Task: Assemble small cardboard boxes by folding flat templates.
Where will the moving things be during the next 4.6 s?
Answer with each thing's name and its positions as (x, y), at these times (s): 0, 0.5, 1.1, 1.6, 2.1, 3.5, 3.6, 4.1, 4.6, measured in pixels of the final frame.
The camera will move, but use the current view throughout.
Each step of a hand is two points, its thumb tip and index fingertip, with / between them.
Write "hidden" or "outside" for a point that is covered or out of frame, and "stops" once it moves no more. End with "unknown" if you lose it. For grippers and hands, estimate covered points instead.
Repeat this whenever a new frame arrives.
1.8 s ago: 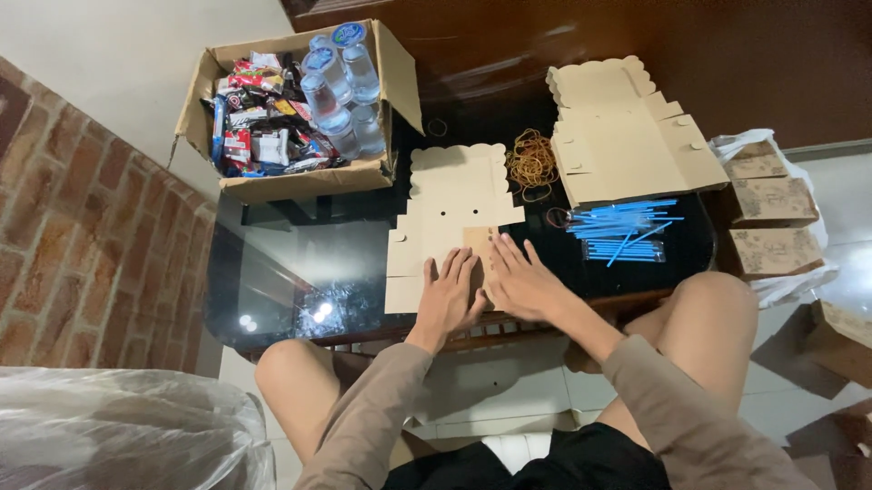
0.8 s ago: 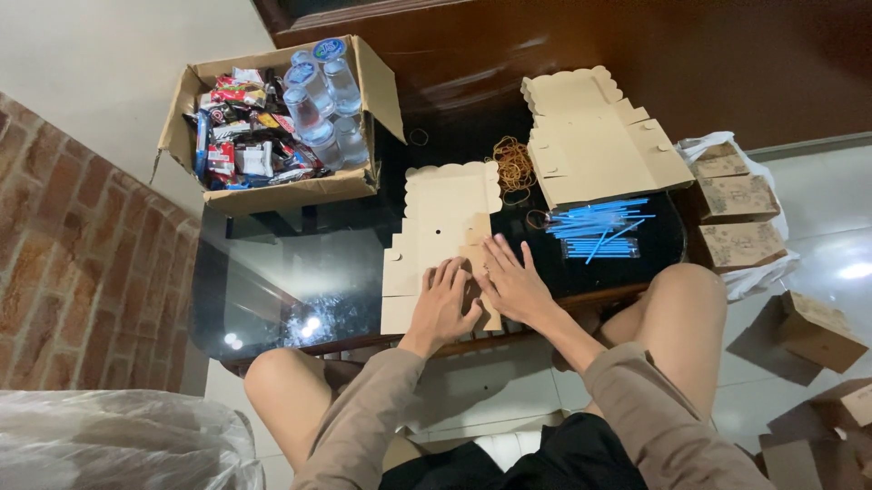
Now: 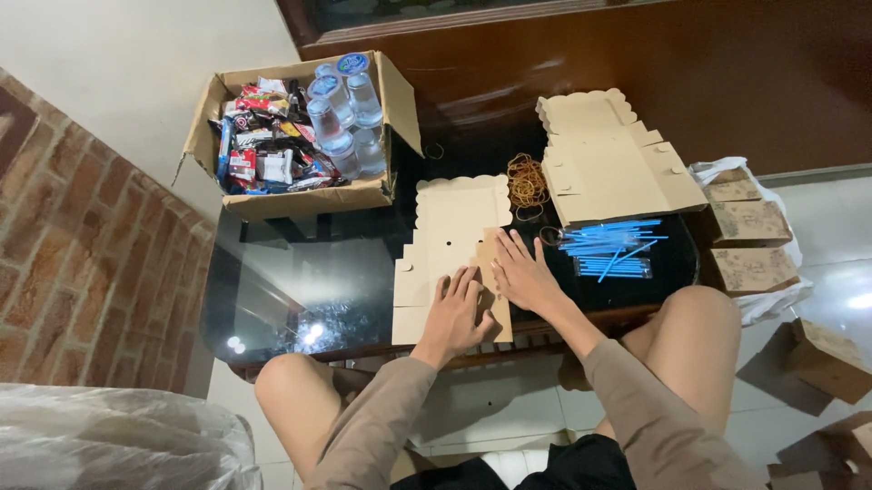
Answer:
left hand: (488, 317)/(480, 295) (486, 316)/(481, 299) (488, 315)/(482, 297) (487, 318)/(478, 292) (489, 318)/(477, 298) (487, 313)/(477, 299) (487, 312)/(477, 298) (488, 313)/(478, 295) (447, 281)/(447, 272)
right hand: (494, 265)/(494, 240) (499, 264)/(511, 238) (471, 260)/(487, 226) (455, 218)/(481, 201) (467, 223)/(492, 201) (455, 221)/(483, 194) (456, 221)/(486, 197) (474, 308)/(493, 263) (449, 397)/(454, 330)

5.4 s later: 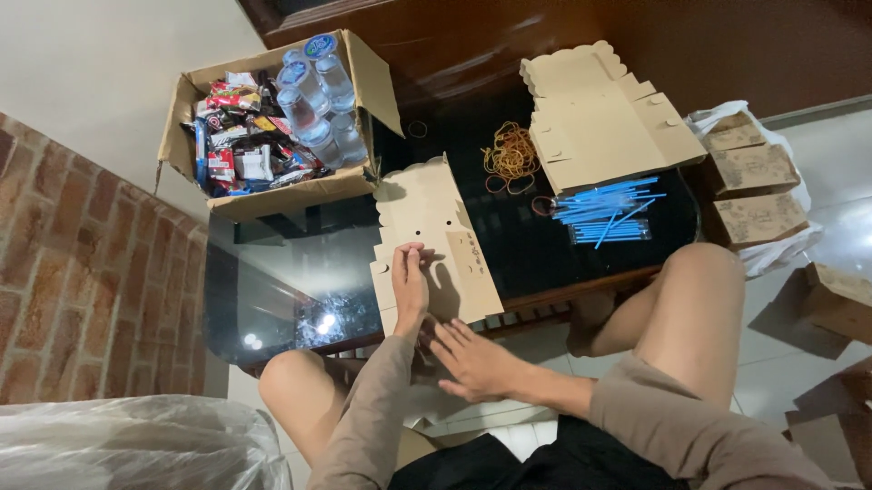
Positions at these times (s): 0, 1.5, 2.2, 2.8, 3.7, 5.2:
flat cardboard box template: (433, 244) (437, 242) (453, 230) (453, 226) stops
left hand: (411, 250)/(424, 248) (431, 253)/(436, 248) (372, 252)/(369, 257) (380, 258)/(371, 269) (405, 260)/(403, 266) (451, 302)/(428, 274)
right hand: (437, 387)/(429, 342) (457, 308)/(447, 268) (466, 277)/(467, 242) (465, 275)/(468, 240) (463, 273)/(464, 239) (458, 277)/(464, 240)

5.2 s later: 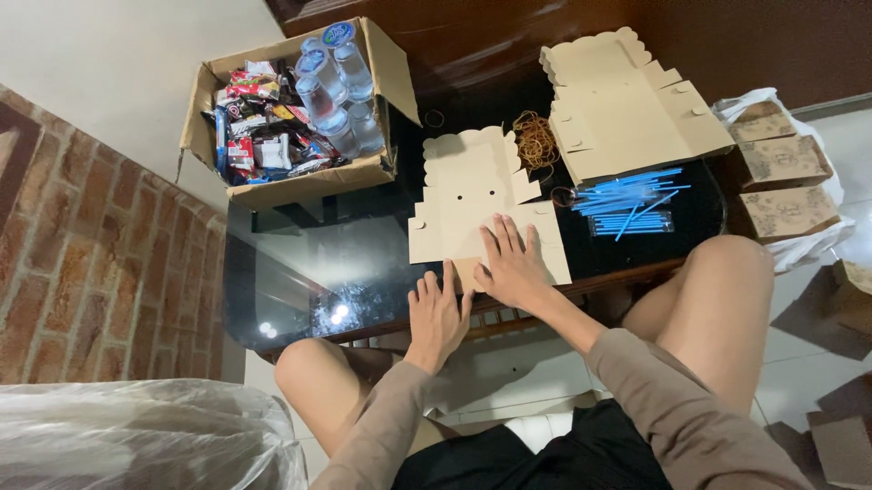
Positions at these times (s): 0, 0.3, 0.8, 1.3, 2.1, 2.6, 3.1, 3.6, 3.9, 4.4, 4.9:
flat cardboard box template: (478, 212) (480, 215) (477, 216) (477, 214) (480, 220) (487, 220) (489, 222) (489, 220) (495, 221) (499, 224) (507, 222)
left hand: (471, 292)/(447, 264) (456, 279)/(417, 264) (477, 291)/(460, 266) (470, 282)/(455, 259) (465, 268)/(461, 246) (458, 259)/(431, 242) (453, 259)/(457, 231) (448, 226)/(443, 205) (461, 238)/(457, 221) (459, 234)/(446, 212) (453, 200)/(447, 182)
right hand: (477, 267)/(483, 230) (489, 268)/(489, 231) (484, 261)/(486, 227) (481, 264)/(474, 232) (480, 258)/(480, 234) (484, 259)/(474, 231) (484, 257)/(466, 217) (475, 257)/(468, 225) (472, 247)/(476, 225) (480, 237)/(483, 232) (481, 235)/(487, 226)

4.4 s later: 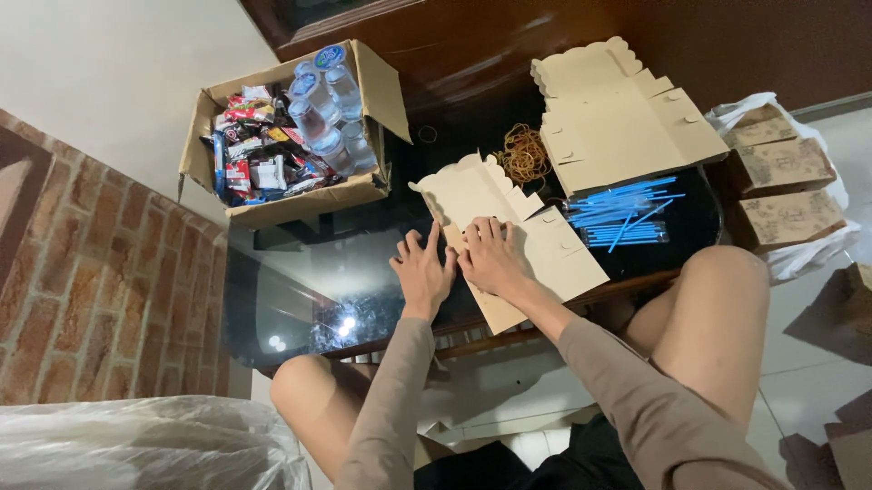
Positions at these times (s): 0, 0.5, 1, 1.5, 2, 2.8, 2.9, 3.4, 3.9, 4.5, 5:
flat cardboard box template: (486, 238) (495, 236) (497, 239) (500, 241) (502, 239) (485, 233) (483, 232) (471, 235) (474, 238) (459, 229) (471, 239)
left hand: (447, 249)/(434, 228) (442, 216)/(436, 198) (440, 213)/(416, 187) (444, 212)/(428, 185) (491, 314)/(488, 289) (511, 306)/(510, 269) (499, 286)/(489, 257) (468, 281)/(467, 242) (469, 287)/(481, 259) (489, 315)/(479, 265) (462, 296)/(468, 286)
right hand: (468, 252)/(472, 246) (468, 249)/(474, 240) (469, 255)/(476, 247) (472, 254)/(479, 246) (487, 239)/(484, 229) (491, 255)/(493, 227) (493, 261)/(491, 228) (485, 258)/(482, 232) (488, 264)/(479, 249) (493, 314)/(481, 274) (499, 295)/(491, 283)

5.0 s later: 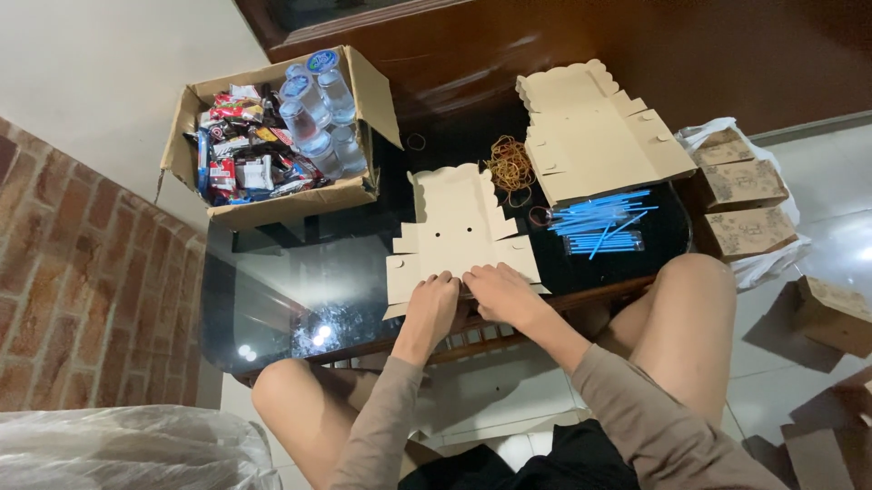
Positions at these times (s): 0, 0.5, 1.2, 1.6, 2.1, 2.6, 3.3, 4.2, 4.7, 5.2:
left hand: (447, 300)/(453, 291) (408, 304)/(417, 298) (438, 300)/(453, 297) (432, 296)/(440, 297) (468, 295)/(481, 281) (492, 285)/(484, 290) (490, 282)/(483, 276) stops
right hand: (483, 300)/(476, 288) (491, 298)/(500, 288) (482, 305)/(482, 294) (504, 299)/(507, 287) (509, 299)/(506, 286) (516, 278)/(497, 239) (510, 265)/(524, 245) (484, 266)/(490, 278) stops

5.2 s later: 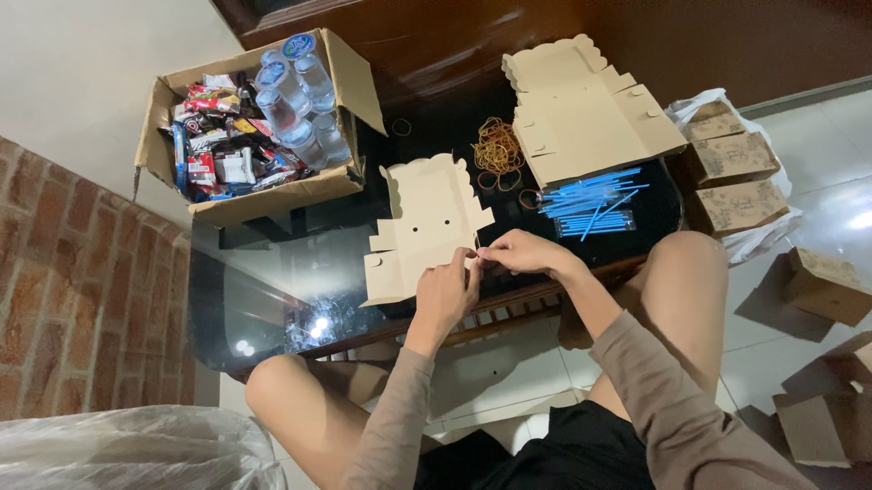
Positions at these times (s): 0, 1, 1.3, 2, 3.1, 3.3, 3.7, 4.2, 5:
left hand: (478, 266)/(472, 261) (472, 275)/(466, 269) (469, 286)/(465, 268) (471, 267)/(468, 266) (479, 262)/(478, 271) (478, 259)/(476, 271) (477, 264)/(477, 271) (469, 267)/(465, 272) (456, 293)/(458, 283)
right hand: (475, 252)/(481, 264) (490, 260)/(504, 273) (488, 259)/(503, 274) (491, 259)/(505, 274) (475, 252)/(493, 253) (470, 257)/(488, 258) (481, 256)/(489, 254) (476, 257)/(485, 246) (478, 255)/(485, 236)

